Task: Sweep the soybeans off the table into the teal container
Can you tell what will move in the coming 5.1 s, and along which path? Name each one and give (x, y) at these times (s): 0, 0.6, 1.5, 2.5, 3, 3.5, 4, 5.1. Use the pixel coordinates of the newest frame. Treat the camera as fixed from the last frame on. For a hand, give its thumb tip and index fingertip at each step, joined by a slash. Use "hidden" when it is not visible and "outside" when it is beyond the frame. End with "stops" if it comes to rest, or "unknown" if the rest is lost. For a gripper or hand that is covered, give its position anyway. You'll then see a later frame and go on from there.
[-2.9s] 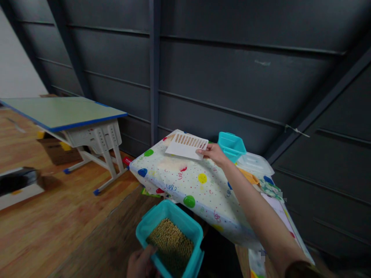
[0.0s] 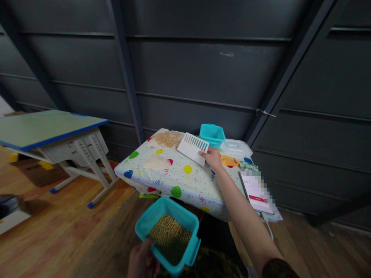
white slotted plastic scraper: (193, 148) (205, 147) (200, 146) (195, 146) (194, 146) stops
right hand: (201, 152)/(200, 151) (211, 151)/(212, 151) (206, 150)/(205, 151) (203, 150)/(202, 152) (202, 150)/(202, 153) stops

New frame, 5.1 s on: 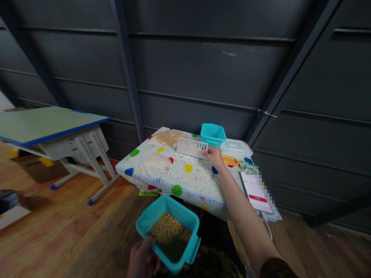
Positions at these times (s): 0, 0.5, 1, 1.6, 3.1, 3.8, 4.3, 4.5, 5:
white slotted plastic scraper: (192, 148) (193, 147) (191, 149) (191, 152) (233, 169) (210, 169) (200, 167) (204, 165) (219, 198)
teal container with soybeans: (169, 233) (168, 233) (169, 233) (169, 233) hidden (176, 230) stops
right hand: (200, 151)/(202, 154) (201, 151)/(202, 153) (200, 152)/(201, 154) (199, 154)/(201, 155) (236, 178)/(234, 185) (212, 179)/(211, 184) (202, 173)/(200, 179) (207, 172)/(205, 178) (224, 207)/(224, 216)

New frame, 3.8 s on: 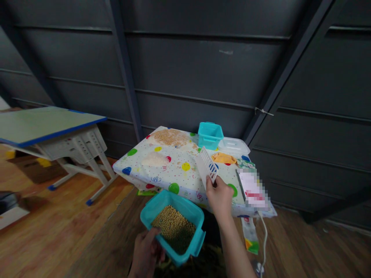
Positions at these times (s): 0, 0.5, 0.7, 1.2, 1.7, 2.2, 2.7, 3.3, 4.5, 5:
white slotted plastic scraper: (206, 168) (197, 165) (201, 163) (215, 195) (204, 174) (200, 162) (209, 184) (202, 176) (191, 179) (191, 164)
teal container with soybeans: (173, 227) (172, 227) (172, 226) (172, 227) (172, 227) (173, 225) (171, 221) (171, 219) (164, 214) (162, 213)
left hand: (162, 225)/(155, 246) (161, 226)/(154, 247) (160, 226)/(156, 245) (161, 226)/(154, 247) (160, 225)/(152, 249) (162, 225)/(156, 248) (162, 223)/(155, 244) (161, 220)/(154, 243) (154, 217)/(149, 237) (153, 216)/(147, 238)
right hand: (209, 177)/(207, 182) (199, 172)/(197, 177) (203, 170)/(201, 176) (219, 204)/(220, 212) (209, 179)/(208, 182) (209, 166)/(211, 174) (220, 189)/(219, 196) (212, 183)/(211, 190) (205, 185)/(204, 192) (201, 168)/(206, 178)

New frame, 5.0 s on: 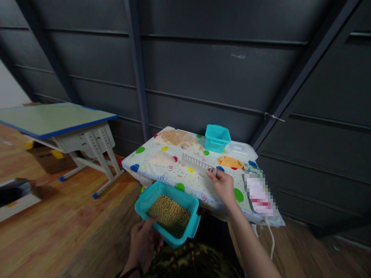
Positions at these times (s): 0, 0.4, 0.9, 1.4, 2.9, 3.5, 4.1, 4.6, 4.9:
white slotted plastic scraper: (198, 166) (194, 183) (193, 165) (195, 193) (214, 152) (212, 152) (211, 153) (208, 152) (207, 152)
right hand: (207, 170)/(212, 181) (207, 189)/(209, 199) (203, 171)/(204, 179) (206, 195)/(201, 194) (220, 158)/(220, 164) (219, 158)/(222, 165) (218, 158)/(222, 166) (215, 157)/(219, 165) (215, 158)/(217, 165)

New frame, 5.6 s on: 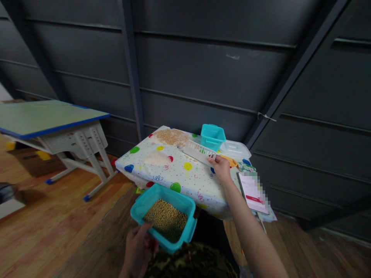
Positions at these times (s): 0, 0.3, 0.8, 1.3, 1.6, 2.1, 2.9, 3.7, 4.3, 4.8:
white slotted plastic scraper: (199, 152) (200, 151) (198, 154) (198, 153) (197, 155) (198, 154) (195, 159) (196, 168) (195, 169) (189, 178)
right hand: (208, 158)/(211, 165) (208, 157)/(210, 163) (206, 157)/(211, 164) (206, 157)/(211, 164) (207, 158)/(212, 165) (206, 157)/(210, 163) (205, 161)/(210, 168) (206, 171)/(208, 177) (203, 172)/(204, 173) (199, 181)/(202, 184)

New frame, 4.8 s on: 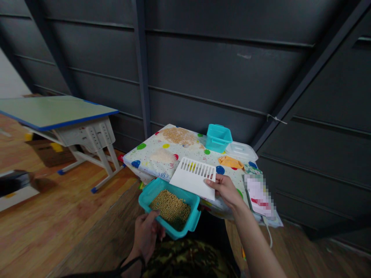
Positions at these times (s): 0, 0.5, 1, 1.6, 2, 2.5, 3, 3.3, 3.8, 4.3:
white slotted plastic scraper: (194, 177) (218, 154) (212, 150) (205, 146) (204, 145) (199, 144) (194, 144) (190, 146) (182, 149) (199, 162)
left hand: (160, 208)/(154, 229) (159, 210)/(153, 229) (156, 211)/(149, 232) (154, 212)/(146, 234) stops
right hand: (204, 180)/(206, 184) (223, 159)/(222, 159) (216, 155)/(216, 158) (213, 149)/(213, 151) (212, 149)/(212, 151) unknown

